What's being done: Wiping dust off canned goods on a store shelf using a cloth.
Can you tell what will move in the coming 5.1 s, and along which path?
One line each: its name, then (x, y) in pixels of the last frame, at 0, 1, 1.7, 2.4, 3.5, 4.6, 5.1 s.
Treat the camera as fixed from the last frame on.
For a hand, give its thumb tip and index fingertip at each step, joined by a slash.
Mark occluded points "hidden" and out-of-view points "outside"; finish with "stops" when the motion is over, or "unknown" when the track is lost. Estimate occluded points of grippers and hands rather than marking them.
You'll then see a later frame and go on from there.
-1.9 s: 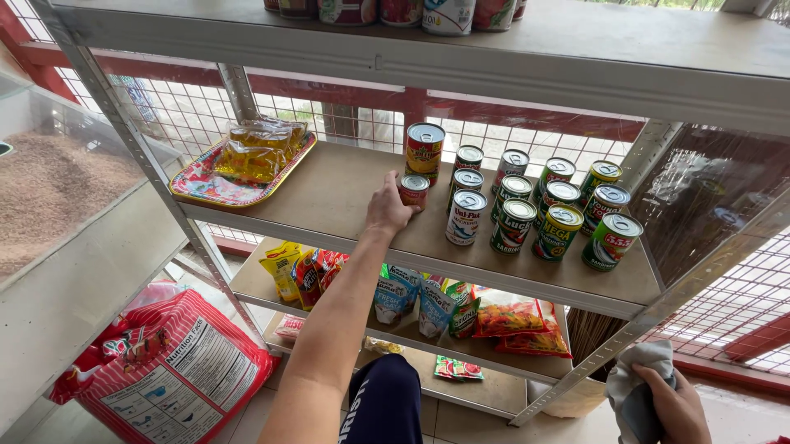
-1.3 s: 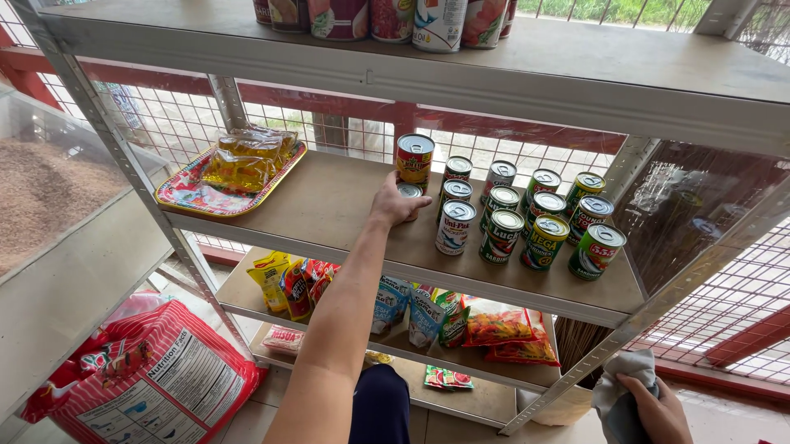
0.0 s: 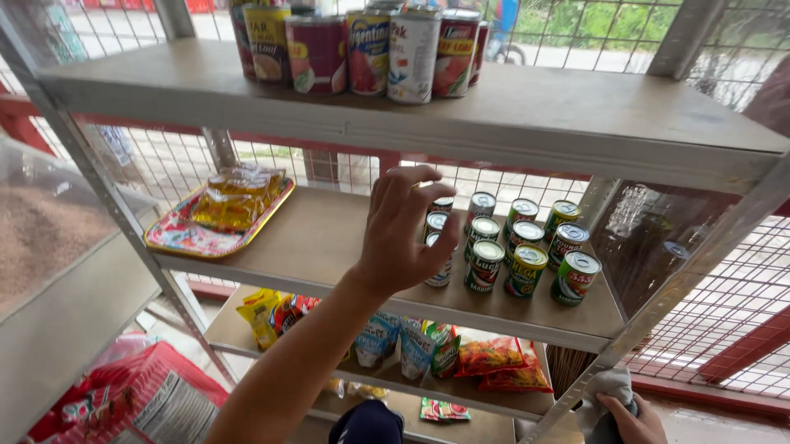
red beef loaf can: (454, 55) (467, 63) (500, 340) hidden (552, 417) (527, 417) (537, 405)
grey cloth: (607, 405) (597, 391) (598, 424) (551, 392) (619, 390) (560, 394) (607, 378)
left hand: (456, 213)/(452, 190) (462, 88)/(484, 23) (480, 323)/(506, 312) (543, 357)/(550, 355) (535, 362)/(573, 383) (532, 346)/(568, 370) (523, 343)/(550, 363)
right hand: (601, 397)/(606, 396) (582, 391)/(588, 387) (597, 396)/(601, 393) (522, 399)/(559, 350) (595, 372)/(656, 377) (542, 390)/(570, 363) (592, 388)/(646, 376)

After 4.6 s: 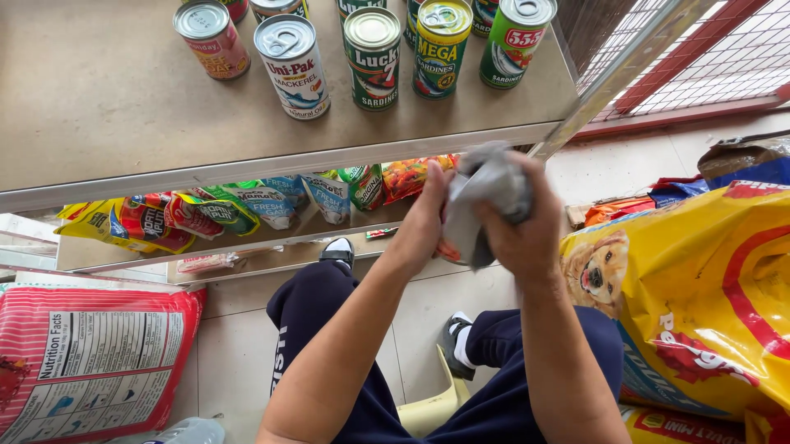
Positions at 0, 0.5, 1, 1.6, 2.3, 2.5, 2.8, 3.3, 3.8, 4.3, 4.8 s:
red beef loaf can: (449, 234) (459, 217) (450, 192) (460, 222) (459, 223) (433, 243) (440, 242) (452, 240) (475, 228) (486, 231) (466, 194)
grey cloth: (485, 201) (542, 168) (474, 206) (539, 176) (539, 181) (467, 209) (467, 204) (497, 205) (560, 189) (565, 171) (513, 187)
left hand: (445, 157)/(492, 167) (433, 155)/(470, 164) (432, 165)/(480, 158) (437, 165)/(496, 177) (428, 159)/(493, 178) (421, 161)/(479, 179) (436, 160)/(491, 175) (438, 177)/(499, 176) (447, 181)/(504, 200) (454, 169)/(498, 212) (449, 177)/(470, 182)
right hand: (464, 202)/(495, 160) (522, 185)/(593, 152) (439, 224)/(488, 155) (521, 197)/(588, 158) (514, 178)/(564, 155) (445, 206)/(477, 158) (432, 211)/(479, 157) (479, 199)/(513, 171) (540, 171)/(595, 161) (537, 178)/(582, 151) (494, 211)/(537, 133)

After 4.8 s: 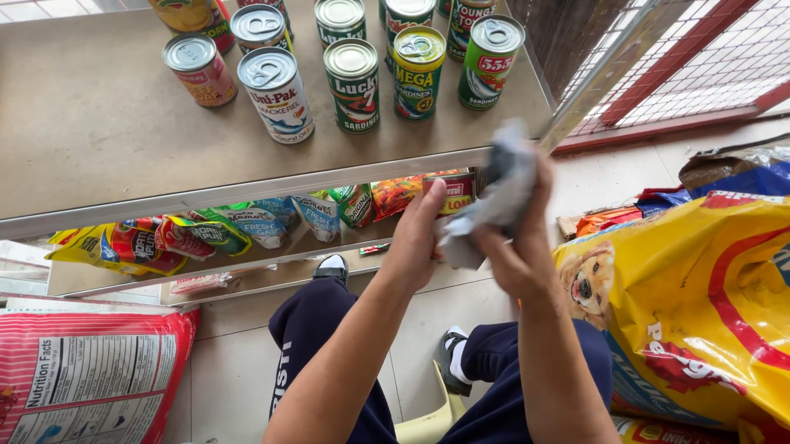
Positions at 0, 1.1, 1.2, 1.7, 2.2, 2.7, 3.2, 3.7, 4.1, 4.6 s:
red beef loaf can: (453, 203) (455, 204) (454, 221) (434, 197) (435, 198) (452, 219) (455, 192) (441, 215) (468, 218) (439, 190)
grey cloth: (496, 197) (482, 209) (508, 192) (468, 207) (466, 217) (501, 194) (479, 207) (493, 196) (517, 188) (469, 207)
left hand: (435, 188)/(456, 192) (449, 211)/(449, 171) (420, 198)/(457, 174) (451, 204)/(437, 180) (425, 188)/(434, 182) (455, 196)/(459, 178) (432, 188)/(448, 189) (430, 197)/(437, 174) (442, 192)/(464, 185) (447, 193)/(444, 172)
right hand: (478, 221)/(517, 146) (453, 224)/(471, 184) (494, 194)/(497, 188) (444, 235)/(464, 165) (442, 215)/(455, 186) (498, 191)/(490, 181) (453, 207)/(488, 165) (471, 191)/(491, 171) (506, 184)/(505, 179) (441, 210)/(461, 176)

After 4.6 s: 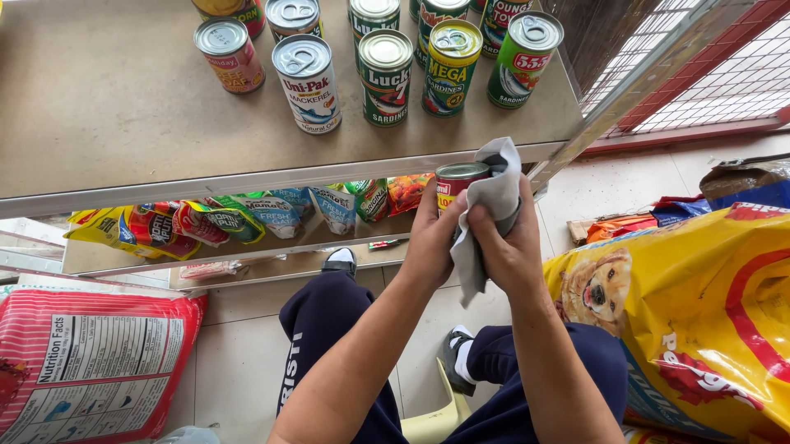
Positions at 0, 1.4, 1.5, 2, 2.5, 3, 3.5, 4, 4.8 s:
red beef loaf can: (457, 191) (480, 212) (497, 215) (469, 202) (442, 177) (448, 193) (454, 198) (451, 195) (439, 190)
grey cloth: (489, 210) (527, 199) (547, 190) (505, 208) (462, 224) (474, 248) (491, 246) (474, 244) (484, 241)
left hand: (465, 195)/(462, 173) (494, 219)/(478, 189) (487, 211)/(494, 191) (469, 197)/(470, 190) (417, 172)/(458, 178) (422, 167)/(445, 170) (432, 167)/(448, 172) (428, 175)/(439, 168) (408, 172)/(425, 164)
right hand: (460, 211)/(481, 178) (521, 189)/(519, 188) (541, 182)/(539, 181) (479, 206)/(500, 183) (435, 236)/(471, 177) (452, 231)/(491, 205) (481, 221)/(507, 219) (439, 239)/(496, 203) (448, 243)/(496, 196)

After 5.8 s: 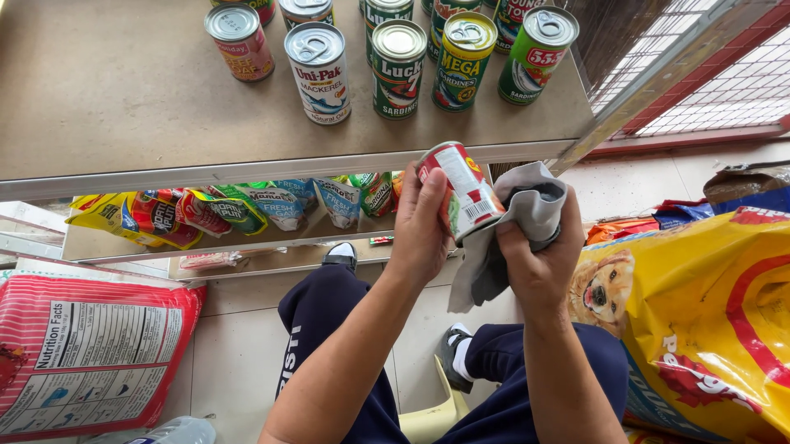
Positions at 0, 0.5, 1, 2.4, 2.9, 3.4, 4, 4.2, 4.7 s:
red beef loaf can: (460, 191) (457, 192) (474, 191) (493, 212) (483, 214) (493, 216) (483, 219) (488, 233) (485, 209)
grey cloth: (512, 228) (509, 227) (578, 205) (542, 212) (516, 223) (530, 217) (510, 231) (525, 224) (547, 217)
left hand: (433, 173)/(443, 169) (429, 170)/(439, 164) (465, 197)/(461, 164) (501, 231)/(511, 177) (496, 229)/(514, 183) (498, 229)/(517, 185) (498, 228)/(513, 183) (505, 230)/(524, 193) (498, 221)/(501, 176)
right hand: (503, 223)/(522, 194) (483, 227)/(515, 187) (641, 186)/(612, 160) (533, 210)/(553, 179) (481, 230)/(514, 179) (522, 204)/(536, 177) (491, 244)/(508, 177) (518, 214)/(525, 180) (540, 212)/(557, 175)

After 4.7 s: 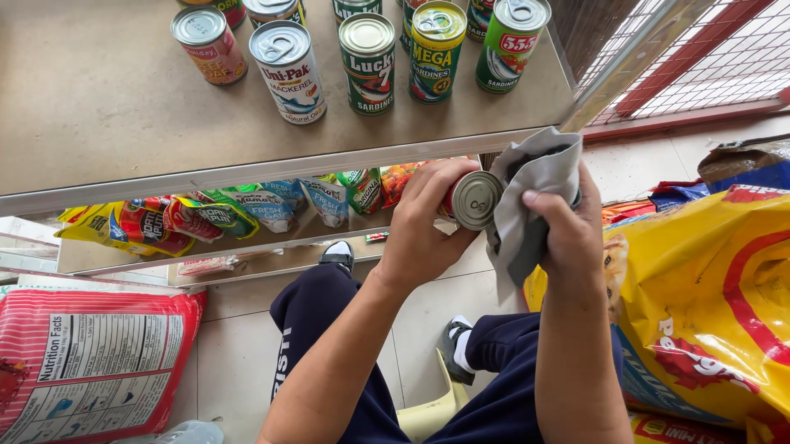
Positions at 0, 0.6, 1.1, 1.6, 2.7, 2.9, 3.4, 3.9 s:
red beef loaf can: (467, 197) (467, 197) (470, 215) (469, 209) (211, 74) (189, 63) (210, 57) (207, 54)
grey cloth: (532, 203) (504, 215) (512, 205) (506, 225) (523, 206) (521, 207) (519, 210) (516, 214)
left hand: (482, 210)/(480, 163) (480, 206)/(483, 166) (488, 214)/(498, 179) (489, 218)/(489, 174) (265, 103)/(188, 45) (241, 90)/(167, 33) (253, 97)/(190, 35) (243, 101)/(205, 32)
right hand: (524, 199)/(541, 160) (487, 216)/(511, 160) (509, 204)/(527, 154) (500, 222)/(508, 167) (531, 173)/(526, 173) (529, 176)/(526, 175) (521, 182)/(521, 180) (517, 185)/(518, 182)

